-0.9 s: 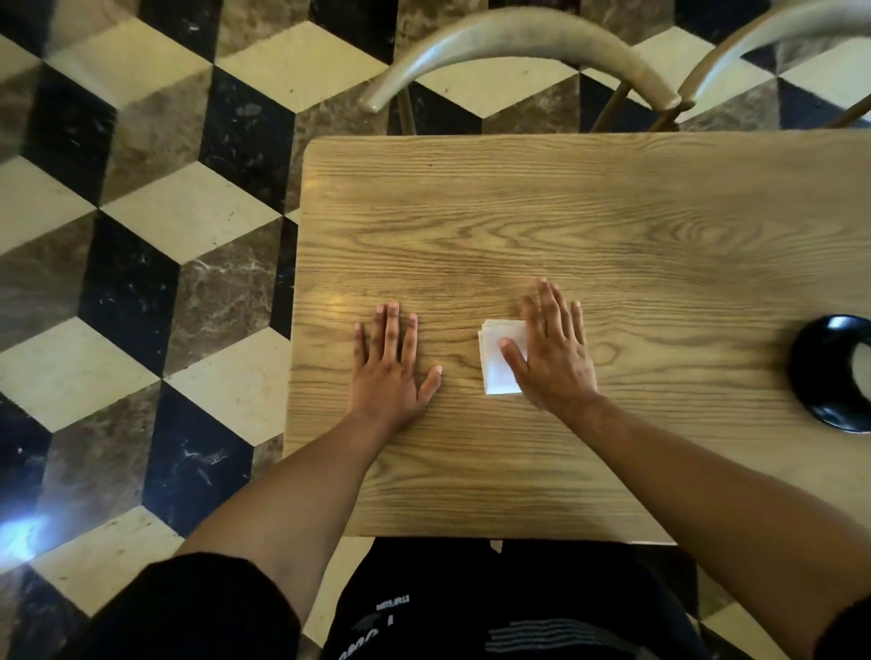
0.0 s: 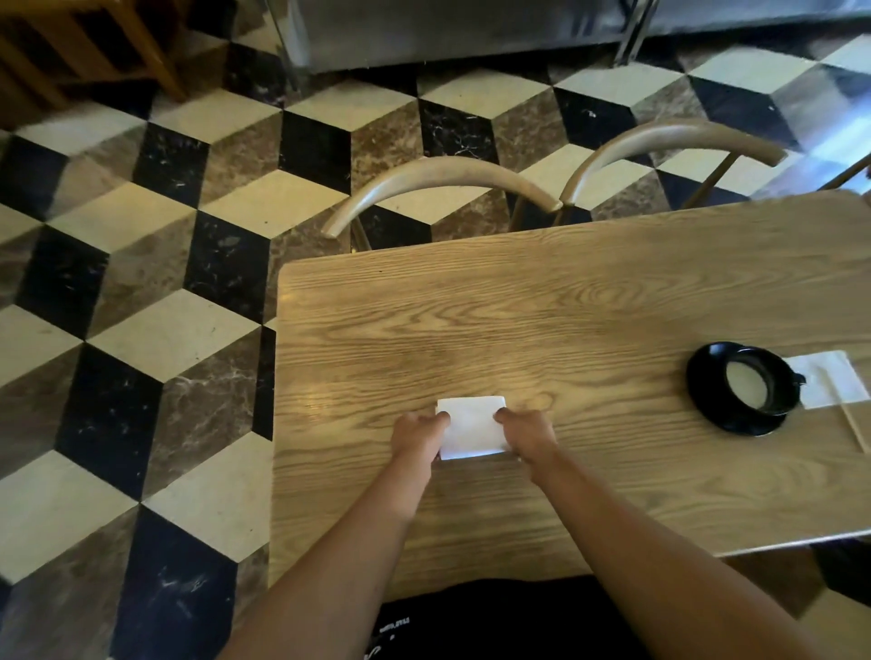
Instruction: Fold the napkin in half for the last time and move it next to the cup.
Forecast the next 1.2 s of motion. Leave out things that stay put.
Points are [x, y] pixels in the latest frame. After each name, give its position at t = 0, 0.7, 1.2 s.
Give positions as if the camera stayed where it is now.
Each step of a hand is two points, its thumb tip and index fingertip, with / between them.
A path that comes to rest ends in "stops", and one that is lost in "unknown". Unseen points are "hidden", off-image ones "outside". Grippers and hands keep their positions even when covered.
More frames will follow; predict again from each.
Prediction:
folded white paper napkin: [472, 426] [551, 440] [633, 411]
left hand: [451, 419]/[444, 431] [523, 438]/[519, 431] [612, 414]/[603, 401]
right hand: [500, 416]/[499, 428] [579, 440]/[588, 444] [671, 412]/[657, 399]

